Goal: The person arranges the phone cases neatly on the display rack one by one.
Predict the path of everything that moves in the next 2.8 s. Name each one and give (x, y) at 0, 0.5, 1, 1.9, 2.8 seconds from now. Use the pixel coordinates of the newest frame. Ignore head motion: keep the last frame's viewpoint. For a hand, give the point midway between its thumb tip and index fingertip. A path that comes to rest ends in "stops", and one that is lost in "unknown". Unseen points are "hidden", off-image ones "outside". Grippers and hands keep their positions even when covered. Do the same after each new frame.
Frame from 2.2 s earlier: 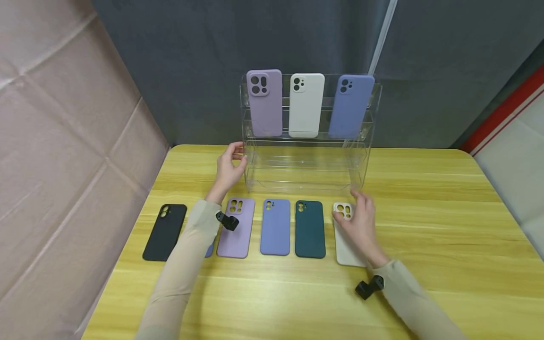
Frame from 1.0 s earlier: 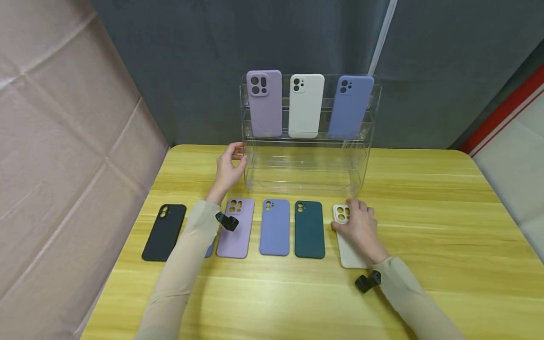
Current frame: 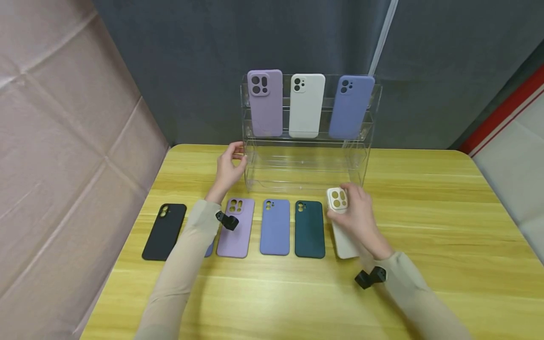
cream white phone case: (343, 224) (326, 199) (301, 177) (273, 141) (272, 129)
right hand: (337, 199) (318, 174) (293, 152) (265, 115) (266, 104)

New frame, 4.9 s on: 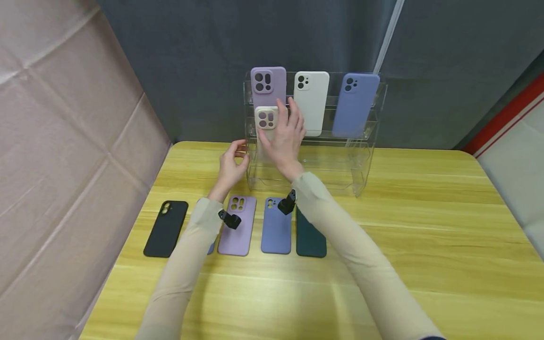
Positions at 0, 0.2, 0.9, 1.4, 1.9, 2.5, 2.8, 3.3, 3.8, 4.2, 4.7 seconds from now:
right hand: (268, 113) (273, 115) (288, 139) (294, 159) (300, 180) (306, 199) (307, 205) (304, 209) stops

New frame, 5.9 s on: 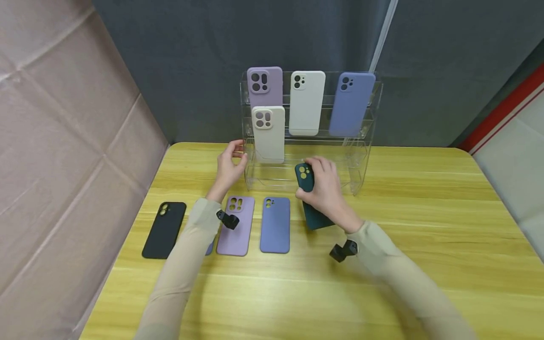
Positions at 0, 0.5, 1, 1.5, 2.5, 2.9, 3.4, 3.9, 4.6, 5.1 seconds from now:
dark green phone case: (314, 196) (310, 164) (305, 129) (305, 126) (305, 135) stops
right hand: (303, 174) (301, 140) (297, 106) (299, 103) (298, 118) (299, 118) (302, 119) (328, 123) (368, 133) (375, 144)

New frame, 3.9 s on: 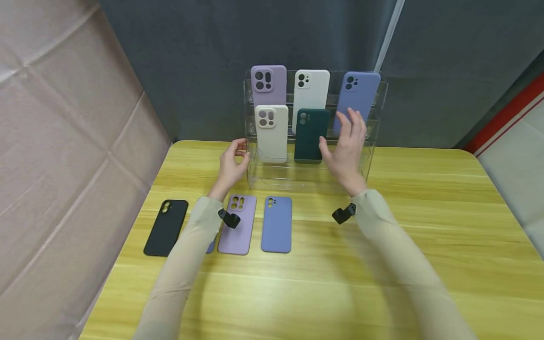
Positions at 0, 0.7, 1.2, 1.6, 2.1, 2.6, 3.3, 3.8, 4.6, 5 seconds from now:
black phone case: (166, 228) (166, 228) (166, 228) (166, 228) (166, 228) (166, 228) (166, 228) (166, 228) (174, 228) (177, 220)
left hand: (247, 146) (247, 146) (247, 146) (247, 146) (247, 146) (236, 153) (192, 179) (178, 195) (177, 203) (179, 191)
right hand: (332, 123) (373, 133) (380, 144) (376, 149) stops

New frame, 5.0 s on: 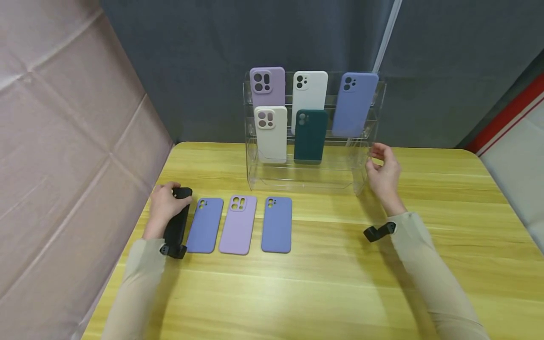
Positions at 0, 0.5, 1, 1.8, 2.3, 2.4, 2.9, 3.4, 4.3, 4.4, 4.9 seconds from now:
black phone case: (176, 219) (191, 201) (213, 183) (282, 161) (328, 135) (333, 131) (355, 124) (352, 127) (349, 138) stops
left hand: (181, 192) (197, 175) (221, 156) (292, 132) (337, 105) (343, 101) (367, 96) (367, 103) (365, 115) stops

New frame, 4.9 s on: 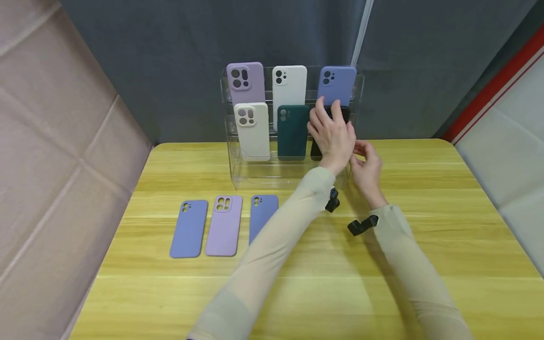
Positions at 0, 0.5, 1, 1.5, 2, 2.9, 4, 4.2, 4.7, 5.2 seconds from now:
periwinkle blue phone case: (189, 229) (189, 229) (189, 229) (189, 229) (189, 229) (189, 229) (188, 229) (189, 228) (191, 216) (207, 205)
left hand: (344, 108) (338, 117) (312, 123) (284, 135) (250, 155) (200, 186) (197, 204) (196, 203) (201, 190) (217, 178)

